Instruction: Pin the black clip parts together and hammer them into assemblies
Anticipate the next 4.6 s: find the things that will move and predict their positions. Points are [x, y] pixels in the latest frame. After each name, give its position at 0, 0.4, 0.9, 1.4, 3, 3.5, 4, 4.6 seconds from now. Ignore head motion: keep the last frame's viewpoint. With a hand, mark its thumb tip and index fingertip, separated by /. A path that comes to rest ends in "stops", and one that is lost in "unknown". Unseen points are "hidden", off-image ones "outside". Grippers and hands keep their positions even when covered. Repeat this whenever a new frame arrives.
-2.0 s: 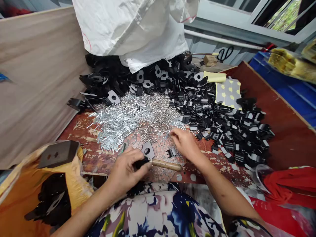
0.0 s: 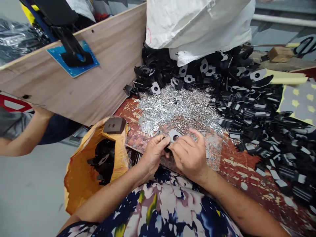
small hammer with wooden handle: [172, 151] [168, 148] [176, 156] [171, 152] [183, 159] stops
black clip plate with hole: [173, 138] [155, 161] [152, 175] [144, 166] hidden hidden hidden hidden
black clip plate with hole: hidden hidden hidden hidden hidden [184, 96] [169, 137] [190, 144]
small black hinge clip piece: [204, 154] [204, 154] [204, 154] [204, 154] [204, 154] [204, 154] [202, 154] [187, 149]
left hand: [173, 140]/[168, 146] [145, 158]/[149, 164] [141, 169]/[147, 167] [140, 153]/[145, 156] [123, 149]/[126, 147] [153, 138]/[153, 129] [171, 148]/[166, 151] [190, 151]/[189, 156]
right hand: [173, 148]/[171, 153] [168, 157]/[167, 152] [160, 182]/[154, 187] [177, 156]/[181, 156] [191, 90]/[190, 96] [187, 106]/[183, 108] [207, 155]/[199, 148] [194, 146]/[185, 144]

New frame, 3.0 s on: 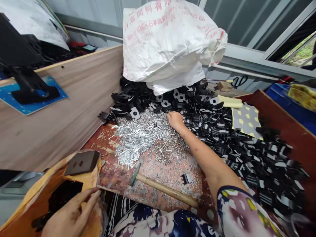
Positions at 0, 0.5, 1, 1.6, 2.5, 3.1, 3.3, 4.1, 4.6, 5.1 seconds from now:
black clip plate with hole: hidden [162, 122] [150, 168] [170, 175] [159, 175] [164, 186] [164, 186] [156, 177] [156, 180] [151, 174]
small black hinge clip piece: [187, 178] [187, 178] [185, 178] [169, 180] [156, 180] [159, 198] [156, 196] [148, 186] [147, 188] [147, 185]
left hand: [93, 196]/[97, 191] [131, 174]/[132, 163] [153, 181]/[148, 185] [171, 184]/[171, 189] [157, 184]/[155, 188] [171, 206]/[163, 211] [168, 198]/[154, 207] [150, 183]/[147, 189] [149, 183]/[148, 187] [146, 175]/[147, 179]
right hand: [168, 115]/[168, 119] [165, 131]/[162, 133] [189, 180]/[181, 174] [175, 175]/[166, 175] [179, 154]/[179, 156] [167, 206]/[169, 204] [172, 175]/[168, 177] [183, 153]/[180, 154] [180, 153]/[177, 155] [153, 181]/[153, 186]

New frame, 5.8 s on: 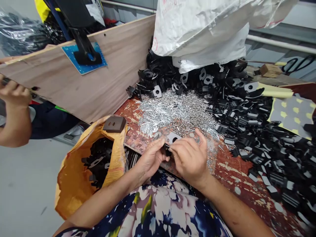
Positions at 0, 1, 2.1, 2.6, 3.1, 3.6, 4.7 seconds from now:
small hammer with wooden handle: hidden [169, 153] [174, 150] [186, 156] stops
black clip plate with hole: [172, 140] [146, 159] hidden hidden hidden hidden hidden
black clip plate with hole: hidden hidden hidden [227, 93] [214, 103] [175, 143] [164, 146]
left hand: [166, 140]/[167, 144] [141, 151]/[147, 153] unknown
right hand: [173, 148]/[169, 152] [180, 160]/[177, 153] [173, 159]/[172, 155] [225, 95]/[224, 93] [212, 106]/[213, 109] [185, 139]/[181, 141] [204, 155]/[193, 148]

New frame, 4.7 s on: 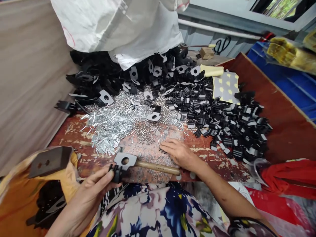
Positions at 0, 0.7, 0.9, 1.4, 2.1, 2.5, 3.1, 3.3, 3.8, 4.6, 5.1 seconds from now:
black clip plate with hole: [123, 163] [146, 154] [145, 156] [139, 154] [134, 153] [140, 150] [141, 156] [138, 153] [130, 150] [127, 151] [116, 155]
small black hinge clip piece: hidden [148, 159] [146, 161] [140, 160] [132, 159] [139, 163] [134, 162] [130, 164] [122, 162] [123, 165] hidden
left hand: [116, 171]/[117, 168] [146, 163]/[149, 165] [144, 165]/[146, 168] [139, 163]/[143, 166] [132, 160]/[131, 165] [147, 164]/[141, 171] [139, 161]/[130, 171] [133, 159]/[129, 167] [120, 149]/[126, 155] [121, 153]/[125, 156] [115, 162]/[115, 165]
right hand: [171, 150]/[160, 148] [153, 155]/[144, 154] [152, 158]/[143, 157] [146, 162]/[137, 159] [158, 131]/[159, 134] [150, 155]/[153, 154] [160, 136]/[158, 141] [157, 136]/[156, 141] [149, 146]/[137, 147] [126, 162]/[129, 166] [112, 173]/[117, 174]

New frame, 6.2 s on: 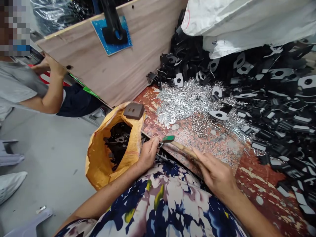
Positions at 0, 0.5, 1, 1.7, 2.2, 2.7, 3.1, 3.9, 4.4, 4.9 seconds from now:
small hammer with wooden handle: [187, 150] [192, 146] [223, 153] stops
black clip plate with hole: [161, 150] [151, 153] hidden hidden hidden hidden hidden hidden hidden hidden
black clip plate with hole: [220, 114] [220, 114] [219, 112] [208, 116] [186, 140] [184, 136] [201, 136] [201, 141] [197, 138] [205, 150]
small black hinge clip piece: hidden hidden hidden hidden hidden [217, 93] [209, 134] [204, 146] [199, 143] [204, 160]
left hand: [157, 139]/[158, 148] [148, 138]/[150, 141] [145, 137]/[145, 136] [190, 139]/[187, 139] [182, 129]/[183, 130] [181, 135]/[181, 137] [204, 141]/[201, 145] [207, 148]/[203, 152] [202, 150]/[198, 150] [209, 166]/[203, 170]
right hand: [200, 162]/[192, 148] [196, 155]/[191, 147] [225, 120]/[219, 119] [214, 122]/[209, 119] [204, 131]/[194, 131] [221, 97]/[213, 95] [212, 135]/[205, 131] [203, 152]/[199, 139] [234, 138]/[230, 140] [210, 166]/[210, 168]

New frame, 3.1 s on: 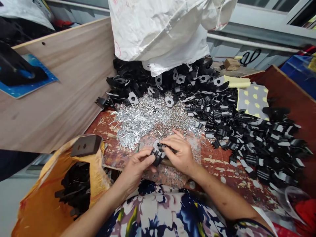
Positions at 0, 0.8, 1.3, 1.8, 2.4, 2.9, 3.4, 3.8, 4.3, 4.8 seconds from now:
small hammer with wooden handle: [167, 163] [167, 163] [167, 163] [167, 163] [167, 163] [167, 163] [167, 163] [167, 163] [161, 162] [158, 161]
black clip plate with hole: [159, 149] [162, 154] [158, 152] [168, 160] [158, 156] [157, 156] [156, 156] [150, 152] [145, 153] [124, 186]
small black hinge clip piece: [161, 146] [161, 159] [157, 158] [166, 172] [152, 163] [149, 163] [147, 164] [146, 162] [140, 168] hidden
left hand: [157, 157]/[158, 160] [163, 161]/[163, 165] [161, 163]/[158, 165] [172, 176]/[166, 184] [154, 158]/[149, 164] [151, 159]/[150, 162] [146, 158]/[147, 159] [144, 151]/[145, 154] [142, 155]/[143, 159] [115, 179]/[120, 178]
right hand: [165, 146]/[157, 145] [163, 164]/[156, 154] [188, 137]/[186, 140] [172, 175]/[174, 175] [184, 138]/[181, 141] [185, 135]/[181, 137] [185, 135]/[181, 135] [150, 156]/[149, 159] [146, 162]/[142, 166] [167, 167]/[171, 166]

